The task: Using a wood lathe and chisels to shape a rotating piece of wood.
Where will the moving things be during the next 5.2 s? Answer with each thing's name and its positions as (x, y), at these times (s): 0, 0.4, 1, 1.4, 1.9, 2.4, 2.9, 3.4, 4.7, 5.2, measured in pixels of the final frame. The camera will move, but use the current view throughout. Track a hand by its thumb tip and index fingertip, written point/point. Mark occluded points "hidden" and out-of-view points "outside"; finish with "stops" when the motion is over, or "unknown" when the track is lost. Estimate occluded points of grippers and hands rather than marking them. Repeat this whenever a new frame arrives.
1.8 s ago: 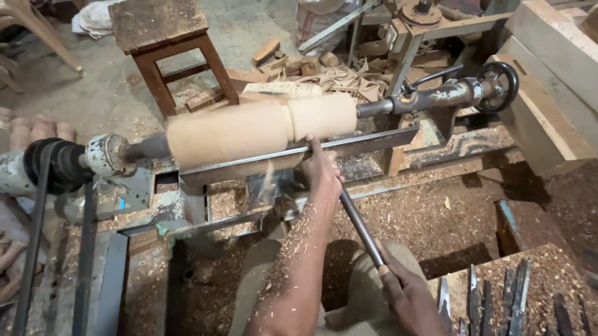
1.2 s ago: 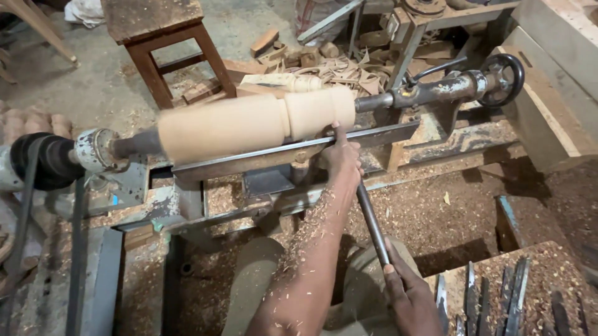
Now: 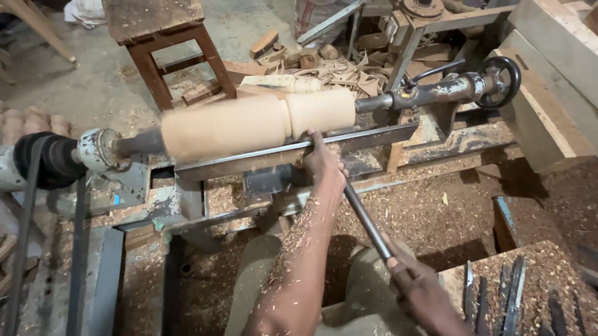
long steel turning gouge: (363, 217) (364, 215) (390, 213) (397, 208) (379, 217) (366, 214) (385, 213) (385, 217) (373, 224) (369, 220)
left hand: (313, 125)/(330, 149) (329, 116)/(347, 144) (362, 112)/(380, 140) (349, 114)/(365, 136) (324, 126)/(341, 148) (334, 117)/(352, 142) (356, 114)/(375, 140) (360, 114)/(379, 139) (335, 121)/(355, 142) (339, 115)/(357, 137)
right hand: (390, 262)/(388, 239) (379, 265)/(380, 240) (400, 260)/(404, 237) (423, 255)/(420, 231) (405, 264)/(400, 240) (379, 267)/(384, 240) (395, 261)/(401, 237) (398, 249)/(392, 229) (392, 259)/(383, 236) (384, 258)/(376, 233)

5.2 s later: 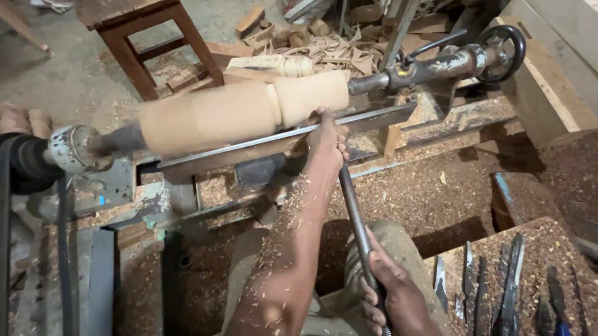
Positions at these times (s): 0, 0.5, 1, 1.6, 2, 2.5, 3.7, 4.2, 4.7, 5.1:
long steel turning gouge: (355, 215) (380, 209) (325, 218) (317, 227) (313, 222) (317, 220) (320, 221) (324, 219) (309, 220) (321, 219)
left hand: (321, 105)/(340, 128) (343, 102)/(363, 128) (293, 122)/(314, 146) (290, 122)/(308, 148) (293, 114)/(307, 139) (300, 114)/(315, 140) (303, 116)/(320, 138) (305, 118)/(322, 141) (292, 118)/(309, 139) (300, 117)/(320, 137)
right hand: (371, 255)/(363, 229) (402, 244)/(392, 227) (344, 263)/(336, 294) (332, 265)/(328, 299) (326, 258)/(321, 294) (332, 260)/(323, 295) (334, 259)/(328, 303) (341, 257)/(335, 297) (321, 260)/(315, 301) (334, 256)/(327, 300)

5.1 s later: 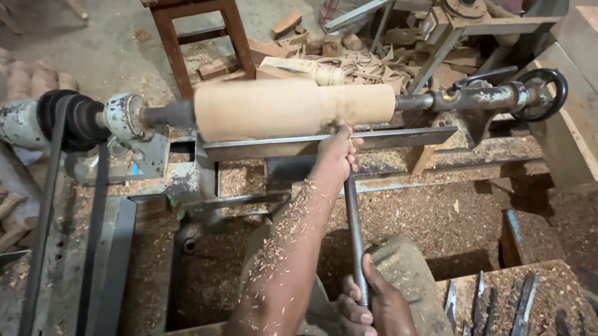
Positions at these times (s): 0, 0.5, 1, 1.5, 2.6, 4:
long steel turning gouge: (354, 220) (377, 217) (362, 216) (344, 218) (337, 218) (344, 215)
left hand: (343, 120)/(358, 142) (368, 121)/(382, 143) (348, 119)/(362, 140) (333, 118)/(346, 141) (327, 127)/(347, 140) (335, 119)/(352, 140)
right hand: (368, 258)/(359, 298) (392, 256)/(384, 292) (376, 254)/(368, 291) (357, 255)/(349, 296) (342, 262)/(337, 295) (359, 253)/(351, 291)

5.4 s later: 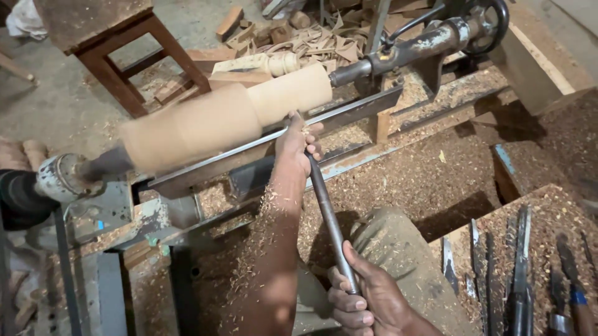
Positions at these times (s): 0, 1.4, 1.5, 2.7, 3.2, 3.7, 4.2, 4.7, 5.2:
long steel turning gouge: (326, 207) (380, 183) (444, 166) (597, 282) (491, 210) stops
metal divider calipers: (589, 257) (589, 257) (589, 257) (589, 257) (510, 231) (423, 203) (325, 171) (298, 160) (307, 152)
left hand: (294, 109)/(321, 127) (336, 91)/(354, 114) (359, 92)/(338, 101) unknown
right hand: (352, 243)/(352, 286) (411, 226)/(410, 260) (449, 245)/(449, 278) (501, 333)/outside (559, 297)/(564, 315) (451, 242)/(451, 238) (334, 184)/(352, 152) (309, 177)/(328, 146) (313, 173)/(332, 139)

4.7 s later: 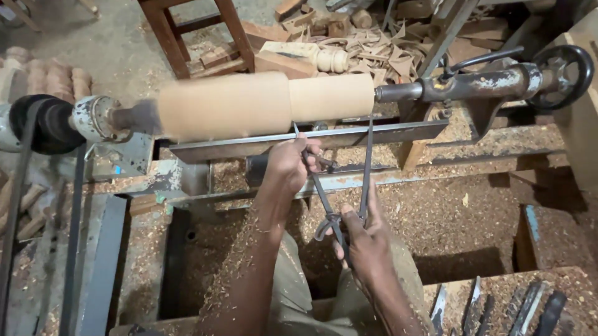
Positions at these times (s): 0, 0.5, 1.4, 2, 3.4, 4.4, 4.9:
metal divider calipers: (346, 201) (353, 200) (354, 202) outside hidden hidden hidden
narrow chisel with black handle: (527, 311) (527, 311) (527, 311) (527, 311) (441, 263) (416, 232) (424, 231)
left hand: (302, 134)/(316, 143) (304, 134)/(319, 146) (300, 136)/(308, 142) (348, 245)/(353, 246) (407, 226)/(417, 240) (373, 125)/(390, 139) (374, 124)/(397, 141)
right hand: (347, 212)/(377, 181) (353, 210)/(383, 175) (356, 210)/(387, 182) outside (447, 307)/(440, 287) (440, 288)/(433, 257) (449, 282)/(437, 251)

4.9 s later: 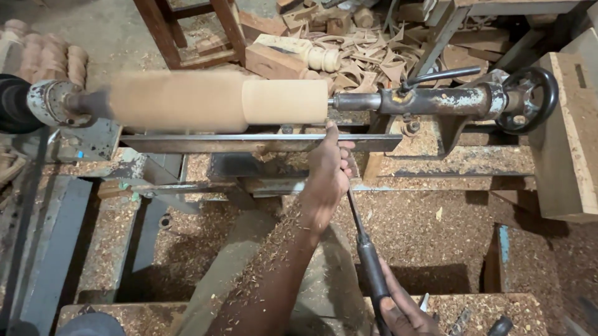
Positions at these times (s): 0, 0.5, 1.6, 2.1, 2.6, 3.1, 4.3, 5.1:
narrow chisel with black handle: (363, 240) (366, 235) (371, 231) (369, 228) (367, 228) (363, 231) stops
right hand: (381, 294)/(381, 261) (387, 296)/(387, 268) (393, 294)/(387, 259) (391, 286)/(389, 254) (386, 284)/(385, 253) (376, 297)/(378, 266) (376, 287)/(378, 258) (379, 292)/(379, 267)

